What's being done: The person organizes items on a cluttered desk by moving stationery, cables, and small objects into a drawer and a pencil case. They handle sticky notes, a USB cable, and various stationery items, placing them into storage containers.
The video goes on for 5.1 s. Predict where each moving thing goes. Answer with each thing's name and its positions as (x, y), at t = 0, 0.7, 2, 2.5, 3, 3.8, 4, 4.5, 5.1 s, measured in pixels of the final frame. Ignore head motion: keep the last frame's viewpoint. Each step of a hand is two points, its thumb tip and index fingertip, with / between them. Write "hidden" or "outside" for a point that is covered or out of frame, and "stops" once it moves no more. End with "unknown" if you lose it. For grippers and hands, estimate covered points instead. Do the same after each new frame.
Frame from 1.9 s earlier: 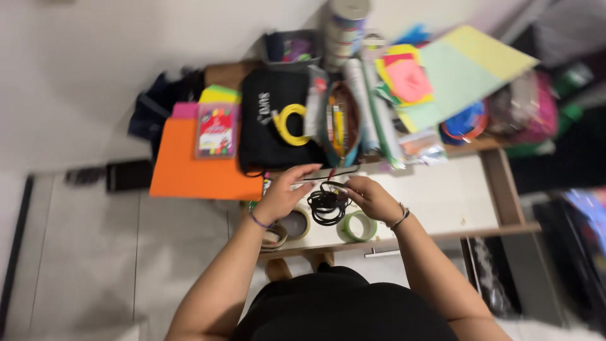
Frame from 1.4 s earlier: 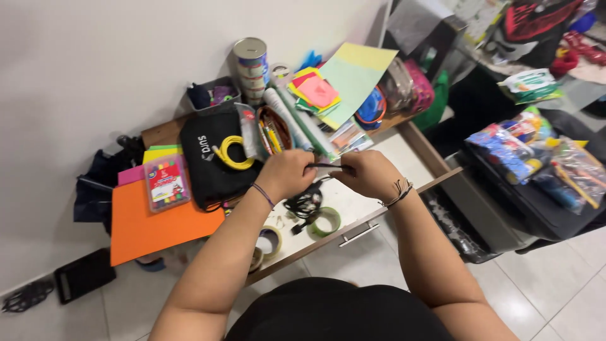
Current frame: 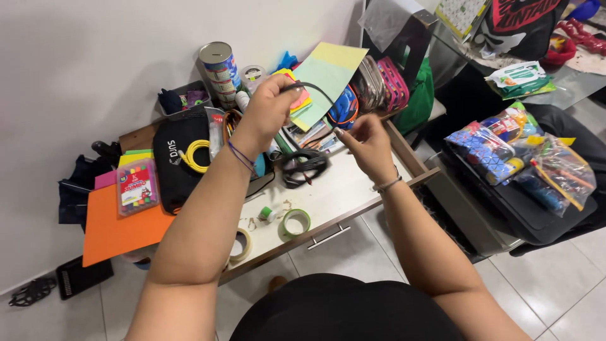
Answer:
black cable: (305, 163) (311, 147) (317, 162) (325, 178) (317, 174) (334, 181) (333, 186) (307, 177) (319, 184)
left hand: (297, 91)/(296, 95) (301, 148)/(292, 120) (308, 118)/(308, 131) (310, 144)/(350, 148) (278, 108)/(318, 106) (310, 154)/(313, 158) (298, 148)/(299, 157) (297, 141)/(328, 119) (298, 146)/(304, 166)
right hand: (338, 136)/(349, 128) (325, 131)/(320, 137) (335, 143)/(328, 150) (360, 99)/(355, 117) (334, 147)/(332, 154) (431, 89)/(412, 87) (424, 98)/(421, 89) (311, 151)/(308, 134) (329, 163)/(333, 158)

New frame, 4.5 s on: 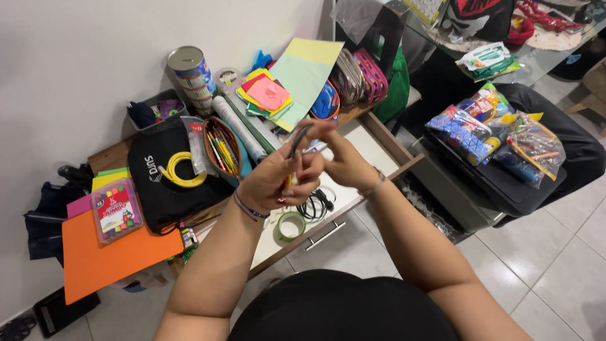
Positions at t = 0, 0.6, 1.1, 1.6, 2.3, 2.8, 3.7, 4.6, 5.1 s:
black cable: (309, 185) (320, 190) (303, 173) (319, 179) (316, 180) (317, 155) (292, 84) (331, 183) (355, 112)
left hand: (298, 151)/(326, 123) (293, 152)/(300, 171) (286, 128)/(272, 90) (319, 189)/(344, 179) (318, 151)/(337, 210) (294, 124)/(342, 137) (323, 91)/(331, 50) (324, 196)/(322, 218) (336, 66)/(405, 61)
right hand: (308, 156)/(303, 139) (330, 169)/(335, 163) (316, 195)/(310, 196) (342, 155)/(343, 164) (339, 152)/(332, 146) (334, 135)/(325, 119) (333, 122)/(326, 116) (355, 168)/(350, 179) (370, 100)/(365, 85)

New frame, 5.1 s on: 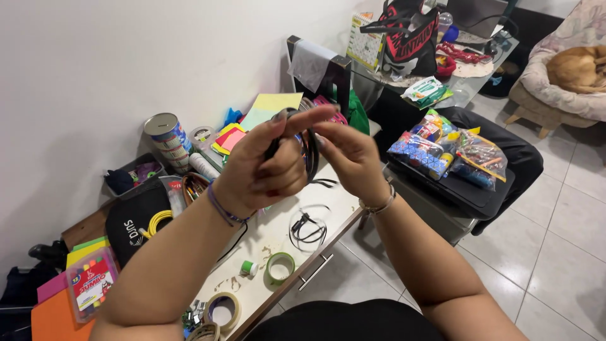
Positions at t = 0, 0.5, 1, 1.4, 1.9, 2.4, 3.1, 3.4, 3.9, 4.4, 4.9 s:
black cable: (308, 152) (300, 122) (308, 151) (274, 132) (301, 194) (262, 129) (293, 161) (294, 167) (291, 187) (285, 162) (224, 111)
left hand: (282, 120)/(333, 109) (266, 99)/(303, 72) (332, 154)/(347, 125) (277, 142)/(304, 118) (312, 211)/(312, 221) (276, 126)/(285, 82) (308, 192)/(314, 162) (299, 184)/(289, 183) (293, 189)/(291, 223) (253, 141)/(283, 166) (256, 111)/(236, 59)
right hand: (320, 140)/(314, 129) (330, 129)/(324, 114) (308, 169)/(308, 183) (317, 163)/(312, 161) (327, 184)/(327, 175) (311, 173)/(304, 157) (320, 198)/(315, 202) (326, 177)/(322, 179) (313, 173)/(311, 160) (307, 154)/(301, 140) (297, 184)/(292, 192)

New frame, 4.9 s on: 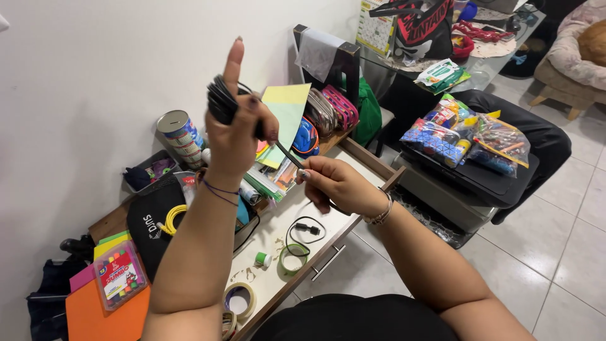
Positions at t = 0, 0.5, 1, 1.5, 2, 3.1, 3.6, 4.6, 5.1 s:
black cable: (227, 102) (305, 165) (289, 131) (290, 149) (329, 169) (356, 163) (406, 214) (326, 203) (297, 178)
left hand: (257, 100)/(237, 49) (318, 173)/(318, 178) (272, 119)/(303, 105) (307, 155)/(296, 170) (316, 153)/(321, 166) (380, 152)/(385, 156) (421, 226)/(414, 220) (328, 186)/(332, 216) (297, 181)/(302, 193)
right hand: (304, 174)/(299, 182) (334, 169)/(345, 162) (313, 170)/(305, 175) (325, 179)/(331, 175) (333, 168)/(326, 180) (383, 194)/(383, 205) (424, 171)/(425, 172) (333, 193)/(336, 188) (321, 163)/(290, 166)

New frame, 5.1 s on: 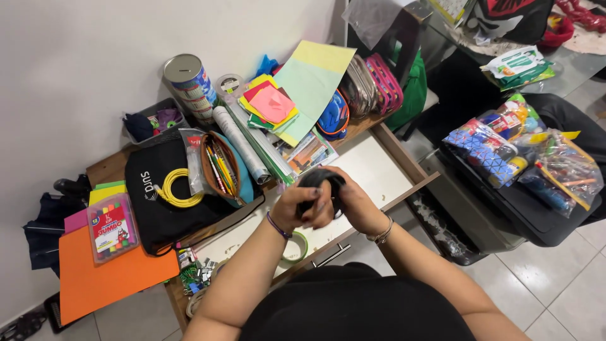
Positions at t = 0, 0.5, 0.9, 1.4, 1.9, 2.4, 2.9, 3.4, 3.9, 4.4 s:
black cable: (321, 188) (317, 173) (354, 133) (373, 134) (404, 141) (385, 129) (344, 121) hidden hidden hidden
blue and orange pencil case: (333, 116) (333, 116) (333, 116) (333, 116) (334, 102) (360, 112) (323, 129) (301, 177) (242, 228) (183, 277)
left hand: (320, 193)/(323, 208) (307, 155)/(312, 160) (324, 129)/(334, 113) (360, 107)/(359, 114) (349, 111)/(318, 115) (380, 135)/(332, 123) (334, 181)/(295, 149) (286, 190)/(255, 174) (249, 249)/(238, 224) (188, 290)/(183, 268)
right hand: (355, 177)/(315, 167) (331, 155)/(321, 146) (344, 141)/(356, 106) (371, 137)/(372, 115) (401, 144)/(402, 123) (386, 138)/(376, 110) (344, 136)/(336, 108) (295, 193)/(282, 175) (242, 239)/(218, 218) (209, 273)/(172, 273)

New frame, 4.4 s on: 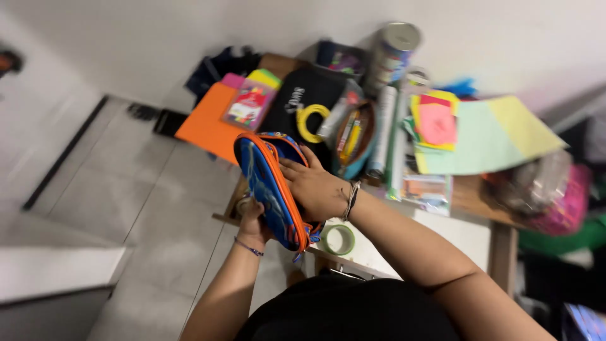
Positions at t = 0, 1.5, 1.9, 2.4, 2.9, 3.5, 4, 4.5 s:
blue and orange pencil case: (275, 191) (272, 195) (319, 196) (405, 213) (484, 209) (515, 219) (501, 204) (499, 199)
coiled yellow cable: (313, 123) (320, 125) (384, 157) (483, 188) (553, 241) (519, 243) (488, 230) (491, 227)
left hand: (267, 203)/(274, 183) (255, 199)/(266, 176) (296, 179)/(317, 171) (407, 202)/(379, 163) (503, 199)/(465, 172) (530, 221)/(482, 176) (522, 210)/(474, 163) (489, 184)/(466, 152)
right hand: (292, 207)/(272, 182) (297, 169)/(285, 163) (336, 189)/(341, 186) (431, 201)/(443, 193) (549, 268)/(603, 241) (527, 245)/(515, 226) (491, 241)/(492, 217) (512, 216)/(496, 213)

